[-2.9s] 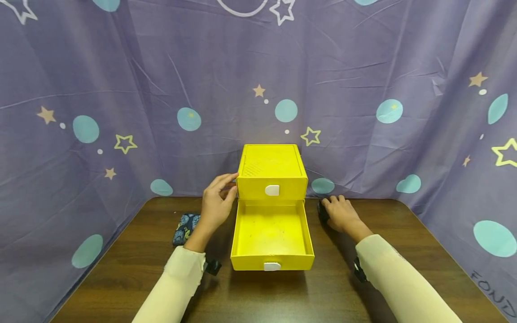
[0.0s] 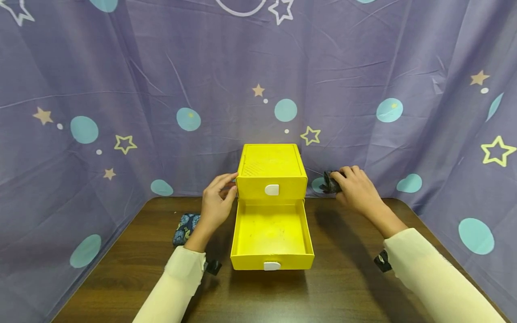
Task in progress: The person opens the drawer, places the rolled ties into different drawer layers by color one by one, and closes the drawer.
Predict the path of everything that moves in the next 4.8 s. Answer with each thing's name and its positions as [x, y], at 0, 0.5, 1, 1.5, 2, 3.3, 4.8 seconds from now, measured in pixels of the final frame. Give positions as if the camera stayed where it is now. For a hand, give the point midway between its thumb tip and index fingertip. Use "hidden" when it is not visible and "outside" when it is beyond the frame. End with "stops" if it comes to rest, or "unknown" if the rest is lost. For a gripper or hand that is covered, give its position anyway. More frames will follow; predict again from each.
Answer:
dark brown patterned rolled tie: [332, 182] [333, 171] [328, 165] [317, 166] [300, 177] [271, 212] [270, 219]
right hand: [331, 183] [332, 173] [326, 167] [316, 168] [300, 180] [270, 215] [265, 222]

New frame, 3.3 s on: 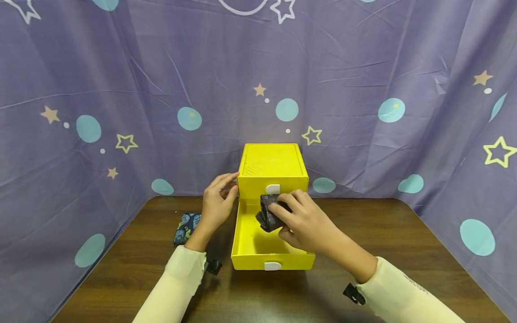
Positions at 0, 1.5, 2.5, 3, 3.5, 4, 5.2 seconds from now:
dark brown patterned rolled tie: [272, 213] [271, 219] [271, 223] [272, 224] stops
right hand: [272, 215] [266, 222] [263, 234] [263, 235] [263, 237] [262, 232] [252, 259]

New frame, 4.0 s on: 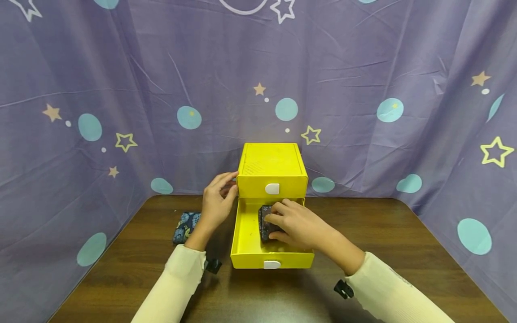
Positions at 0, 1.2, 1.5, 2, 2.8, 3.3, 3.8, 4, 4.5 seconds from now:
right hand: [261, 231] [251, 256] [248, 268] [251, 270] [259, 268] [259, 264] [259, 259] stops

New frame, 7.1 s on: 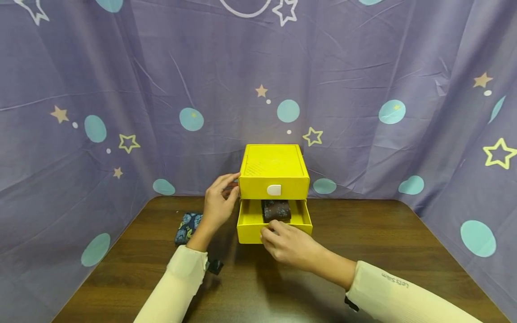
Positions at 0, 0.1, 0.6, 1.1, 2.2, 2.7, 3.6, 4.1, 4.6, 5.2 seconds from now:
yellow drawer with white handle: [275, 223] [274, 221] [275, 220] [275, 218] [274, 214] [274, 213] stops
right hand: [260, 234] [260, 233] [259, 229] [259, 226] [259, 219] [260, 216] stops

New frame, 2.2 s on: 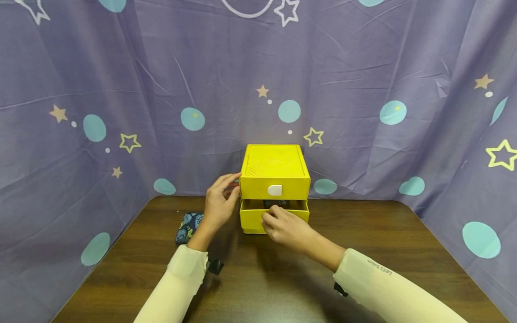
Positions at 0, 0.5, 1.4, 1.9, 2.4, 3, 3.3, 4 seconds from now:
right hand: [260, 219] [260, 217] [261, 213] [262, 211] [262, 210] [260, 213] [258, 211] [274, 187]

